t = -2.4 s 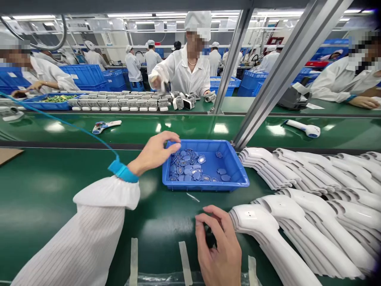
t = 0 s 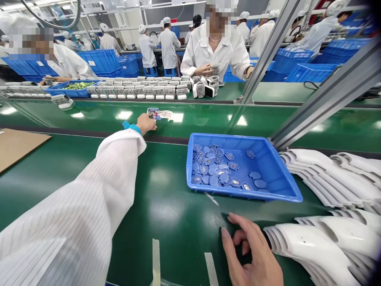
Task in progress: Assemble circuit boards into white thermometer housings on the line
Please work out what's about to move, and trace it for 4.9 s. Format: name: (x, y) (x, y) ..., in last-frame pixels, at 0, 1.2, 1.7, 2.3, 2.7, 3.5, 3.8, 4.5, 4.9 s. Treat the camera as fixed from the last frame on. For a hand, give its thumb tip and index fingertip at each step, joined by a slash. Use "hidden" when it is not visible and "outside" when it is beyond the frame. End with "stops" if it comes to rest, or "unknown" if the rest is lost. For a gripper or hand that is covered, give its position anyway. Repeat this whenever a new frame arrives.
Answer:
white housing shell: (318, 254) (318, 254) (318, 254) (326, 260) (227, 258) (203, 252) (195, 250) (169, 227) (157, 200)
left hand: (159, 121)/(157, 122) outside/(214, 257) (216, 270)/(217, 260) (197, 235)/(199, 223) (194, 237)/(206, 229) (191, 267)/(193, 267) (204, 272)/(198, 257) (155, 231)/(158, 211) (166, 215)/(158, 208)
right hand: (227, 232)/(230, 219) outside outside outside/(353, 281) outside/(256, 268) (172, 217)/(187, 256) (198, 212)/(206, 253) (207, 166)/(203, 160) (209, 176)/(203, 169)

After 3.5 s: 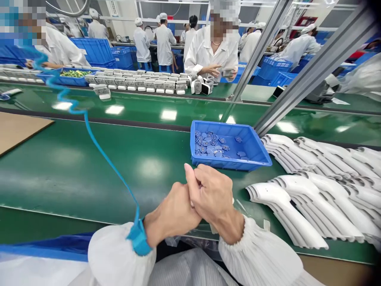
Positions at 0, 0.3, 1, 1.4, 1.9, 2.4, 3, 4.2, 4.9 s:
thermometer body with circuit board: (200, 189) (198, 192) (182, 177) (174, 151) (206, 163) (207, 164) (215, 184) (200, 186) (145, 103)
white housing shell: (206, 195) (200, 194) (179, 186) (171, 162) (204, 169) (208, 167) (213, 187) (199, 189) (144, 106)
small blue battery cap: hidden hidden hidden (212, 143) (210, 166) (215, 184) (220, 203) (215, 214) (156, 102)
left hand: (198, 202)/(200, 202) (208, 202)/(203, 196) (169, 186)/(171, 172) (180, 170)/(173, 167) (202, 177)/(204, 168) (208, 174)/(209, 165) (191, 163)/(183, 182) (185, 186)/(180, 174) (119, 102)/(122, 107)
right hand: (187, 166)/(198, 188) (206, 159)/(211, 184) (206, 144)/(202, 140) (210, 144)/(205, 140) (215, 169)/(197, 153) (210, 170)/(199, 159) (208, 194)/(204, 187) (199, 203)/(199, 197) (218, 199)/(216, 189)

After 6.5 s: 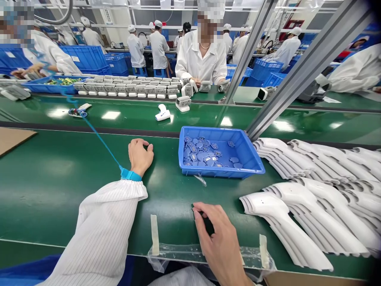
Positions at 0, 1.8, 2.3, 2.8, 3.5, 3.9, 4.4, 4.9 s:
thermometer body with circuit board: (79, 110) (79, 110) (120, 101) (97, 103) (181, 206) (199, 218) (191, 210) (167, 230)
white housing shell: (283, 218) (283, 218) (283, 218) (283, 218) (283, 218) (273, 208) (200, 223) (178, 221)
left hand: (150, 145)/(149, 146) (125, 129)/(122, 131) (119, 105)/(117, 106) (156, 157)/(155, 155) (188, 201)/(182, 198) (195, 206)/(194, 206) (195, 210)/(196, 204) (193, 227)/(192, 211)

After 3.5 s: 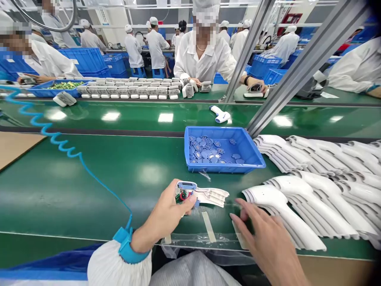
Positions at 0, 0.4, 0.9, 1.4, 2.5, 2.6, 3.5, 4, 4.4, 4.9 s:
thermometer body with circuit board: (198, 195) (213, 203) (206, 196) (190, 209) (188, 219) (188, 219) (202, 212) (174, 195) (173, 184) (185, 180)
white housing shell: (280, 207) (274, 199) (210, 212) (191, 211) (194, 216) (194, 216) (205, 212) (175, 199) (175, 188) (185, 183)
small blue battery cap: hidden hidden hidden hidden hidden hidden hidden hidden (197, 140) (198, 169)
left hand: (197, 195)/(191, 193) (205, 198)/(202, 199) (205, 201)/(205, 197) (204, 216)/(201, 203) (200, 222)/(197, 214) (202, 217)/(197, 211) (218, 223)/(210, 210) (172, 203)/(169, 187) (174, 192)/(171, 188) (193, 186)/(189, 183)
right hand: (242, 212)/(242, 202) (279, 208)/(284, 207) (216, 211)/(215, 199) (191, 183)/(198, 200) (190, 182)/(200, 211) (194, 178)/(201, 207) (207, 181)/(210, 201) (208, 146)/(204, 144) (198, 143)/(195, 142) (203, 173)/(194, 167)

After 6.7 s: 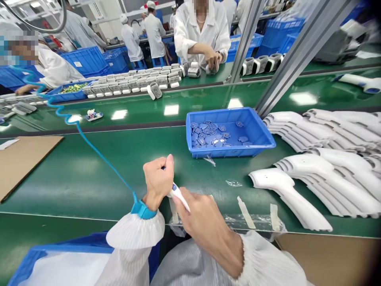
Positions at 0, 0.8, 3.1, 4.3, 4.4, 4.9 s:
thermometer body with circuit board: (178, 195) (250, 88) stops
white housing shell: (177, 196) (250, 88) stops
thermometer body with circuit board: (93, 116) (93, 116) (154, 118) (202, 182) (196, 179) (178, 170)
white housing shell: (288, 189) (288, 189) (288, 189) (275, 180) (279, 181) (286, 185)
left hand: (172, 157)/(169, 176) (152, 112)/(150, 118) (154, 122)/(145, 115) (201, 180)/(196, 177) (196, 176)/(190, 174) (178, 168)/(174, 167)
right hand: (178, 199)/(180, 202) (236, 188)/(235, 183) (211, 177)/(207, 170) (285, 193)/(294, 185) (281, 191)/(285, 183) (228, 169)/(221, 165)

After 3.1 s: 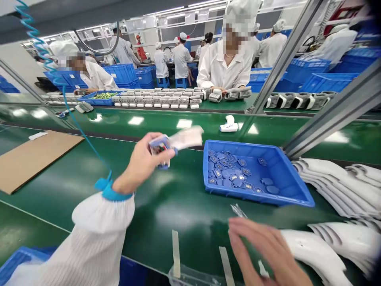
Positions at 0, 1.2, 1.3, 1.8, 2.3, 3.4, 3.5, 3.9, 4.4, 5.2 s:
thermometer body with circuit board: (174, 144) (219, 237) (211, 228) (190, 209) (214, 229) (230, 235) (227, 237) (219, 251) (206, 259) (204, 228)
white housing shell: (313, 253) (315, 254) (321, 258) (338, 276) (324, 260) (219, 241) (218, 241) (206, 249) (203, 265) (197, 233)
left hand: (175, 151)/(167, 140) (218, 232)/(210, 221) (212, 224)/(203, 216) (193, 211)/(186, 202) (213, 226)/(207, 215) (206, 237)/(209, 211) (209, 242)/(211, 214) (217, 261)/(218, 242) (216, 264)/(220, 262) (201, 241)/(189, 237)
right hand: (233, 235)/(229, 226) outside/(344, 271) (329, 281)/(331, 266) (250, 222)/(240, 213) outside/(360, 285) (229, 252)/(219, 244) (228, 255)/(226, 261) (220, 261)/(212, 241) (199, 213)/(212, 243) (227, 174)/(227, 186)

